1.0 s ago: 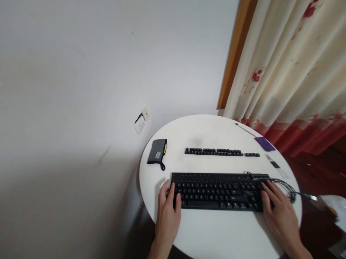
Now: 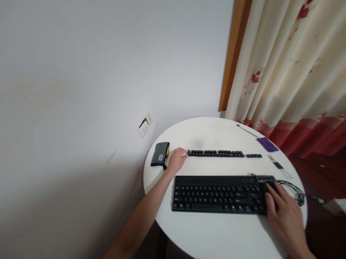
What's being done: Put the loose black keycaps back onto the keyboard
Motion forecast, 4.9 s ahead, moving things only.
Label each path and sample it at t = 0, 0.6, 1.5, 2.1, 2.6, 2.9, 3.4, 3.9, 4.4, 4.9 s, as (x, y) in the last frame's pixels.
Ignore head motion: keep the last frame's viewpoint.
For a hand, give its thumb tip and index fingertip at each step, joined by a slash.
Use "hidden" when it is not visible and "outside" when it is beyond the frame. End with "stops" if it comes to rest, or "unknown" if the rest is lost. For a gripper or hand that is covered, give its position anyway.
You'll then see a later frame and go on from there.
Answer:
black keycap: (189, 155) (188, 155) (185, 161) (176, 181) (176, 182) (177, 183) (178, 184) (177, 185) hidden hidden
black keycap: (192, 155) (192, 155) (190, 160) (182, 181) stops
left hand: (187, 155)/(190, 153) (186, 158)/(189, 155) (186, 163)/(188, 161) (175, 184)/(177, 182) (176, 184)/(179, 182) (175, 184)/(179, 183) (175, 186)/(179, 184) (172, 185)/(176, 179) (177, 193)/(181, 184) (178, 177)/(180, 175)
right hand: (268, 198)/(268, 186) (194, 157)/(192, 157) (189, 160)/(190, 162) (180, 184)/(180, 184) (181, 185)/(179, 186) (182, 185)/(179, 188) (182, 187)/(182, 190) (183, 185)/(183, 190) (199, 170)/(199, 175) (204, 167)/(204, 174)

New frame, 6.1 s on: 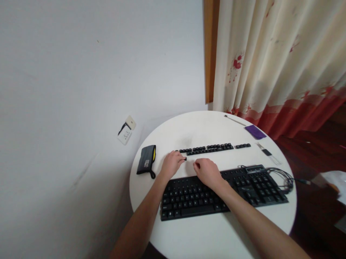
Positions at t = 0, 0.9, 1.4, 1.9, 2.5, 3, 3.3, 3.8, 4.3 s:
black keycap: hidden (181, 164) (179, 167) (173, 187) (174, 188) stops
black keycap: (185, 159) (184, 165) (192, 167) (183, 176) (179, 186) (178, 188) stops
left hand: (184, 160)/(187, 159) (183, 168)/(185, 165) (180, 169)/(183, 168) (173, 190)/(175, 188) (173, 191)/(178, 189) (172, 194)/(179, 189) (172, 194)/(177, 189) (171, 196)/(176, 190) (160, 189)/(165, 186)
right hand: (196, 164)/(197, 170) (190, 171)/(184, 164) (194, 168)/(191, 169) (185, 178)/(182, 177) (181, 189)/(177, 190) (184, 188)/(178, 192) (185, 189)/(180, 192) (185, 188)/(179, 190) (196, 169)/(190, 173)

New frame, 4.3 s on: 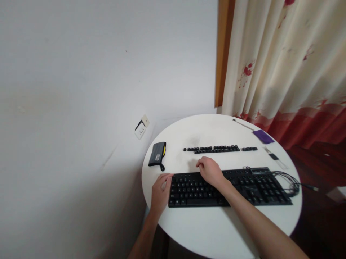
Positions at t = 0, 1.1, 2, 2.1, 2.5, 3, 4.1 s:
black keycap: (196, 152) (199, 152) (195, 165) (195, 165) (190, 167) (190, 178) (190, 178)
black keycap: (200, 152) hidden (199, 165) (199, 166) (200, 165) (194, 176) (194, 178)
left hand: (169, 178)/(174, 176) (197, 157)/(200, 154) (195, 166)/(198, 167) (195, 167)/(197, 167) (190, 169)/(193, 166) (190, 180)/(192, 179) (189, 180)/(193, 179)
right hand: (202, 164)/(197, 168) (217, 152)/(211, 153) (200, 167)/(199, 166) (200, 167)/(199, 167) (199, 166)/(198, 165) (195, 179)/(194, 177) (195, 178)/(193, 179)

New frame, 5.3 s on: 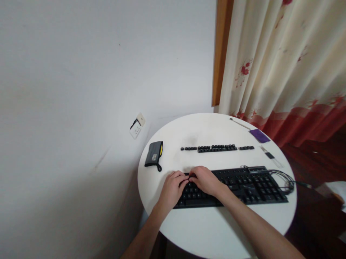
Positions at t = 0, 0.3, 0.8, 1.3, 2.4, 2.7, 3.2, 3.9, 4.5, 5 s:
black keycap: (200, 151) (200, 151) (200, 151) (200, 151) (200, 151) (200, 151) (202, 151) (197, 158) (191, 167) (195, 178)
left hand: (188, 181)/(191, 180) (187, 180)/(191, 179) (187, 180)/(192, 178) (189, 191)/(192, 183) (186, 167)/(188, 162) (200, 153)/(203, 152) (202, 154)/(203, 156) (198, 157)/(199, 159) (193, 170)/(194, 166) (196, 180)/(197, 177)
right hand: (190, 179)/(189, 179) (192, 175)/(192, 176) (191, 179)/(191, 180) (190, 185)/(189, 183) (224, 185)/(216, 182) (237, 195)/(230, 189) (238, 196)/(232, 190) (207, 153)/(206, 153) (203, 153)/(202, 152) (203, 154)/(201, 153)

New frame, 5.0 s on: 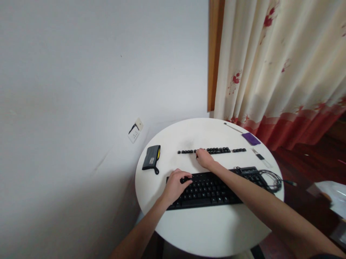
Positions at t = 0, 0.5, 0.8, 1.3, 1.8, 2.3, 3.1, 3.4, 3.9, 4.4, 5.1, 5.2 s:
black keycap: (197, 155) (198, 173) (197, 179) (196, 180) (197, 179) hidden hidden hidden hidden hidden hidden hidden
black keycap: (206, 153) (206, 153) (206, 153) (206, 153) (206, 153) (206, 153) (206, 153) (206, 153) (206, 153) (204, 157) (206, 164) (205, 164)
left hand: (192, 182)/(193, 178) (193, 182)/(194, 180) (192, 183)/(195, 182) (192, 186)/(197, 183) (189, 192)/(192, 181) (195, 194)/(195, 178) (196, 169)/(198, 162) (202, 149)/(204, 144) (199, 156)/(203, 150) (200, 159)/(203, 157) (200, 161)/(202, 160) (200, 162)/(202, 159)
right hand: (199, 157)/(197, 156) (198, 174)/(196, 173) (198, 181)/(196, 183) (197, 186)/(196, 185) (209, 187)/(204, 183) (200, 191)/(198, 179) (206, 185)/(201, 176) (215, 165)/(209, 157) (210, 154)/(206, 152) (207, 157)/(205, 159) (207, 164)/(206, 165) (208, 165)/(206, 165)

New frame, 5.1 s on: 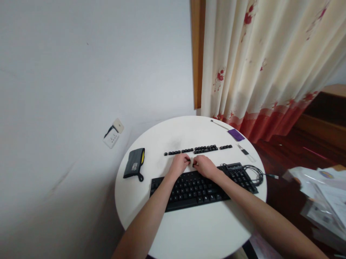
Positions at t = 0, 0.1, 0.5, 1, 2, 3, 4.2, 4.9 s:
black keycap: (188, 160) (188, 160) (188, 161) (188, 166) (188, 178) (187, 179) (190, 180) (193, 178)
black keycap: (194, 164) (194, 164) (196, 165) (196, 164) (196, 164) (191, 179) (195, 179) (197, 178)
left hand: (189, 163)/(191, 161) (188, 164)/(190, 160) (190, 164)/(191, 162) (188, 169)/(189, 165) (187, 180)/(192, 178) (186, 183)/(191, 182) (188, 188)/(193, 180) (190, 187)/(193, 180)
right hand: (196, 165)/(194, 166) (196, 166)/(194, 166) (197, 165)/(196, 166) (197, 166)/(196, 166) (197, 166)/(196, 166) (193, 181)/(191, 182) (199, 184)/(194, 185) (214, 194)/(207, 190)

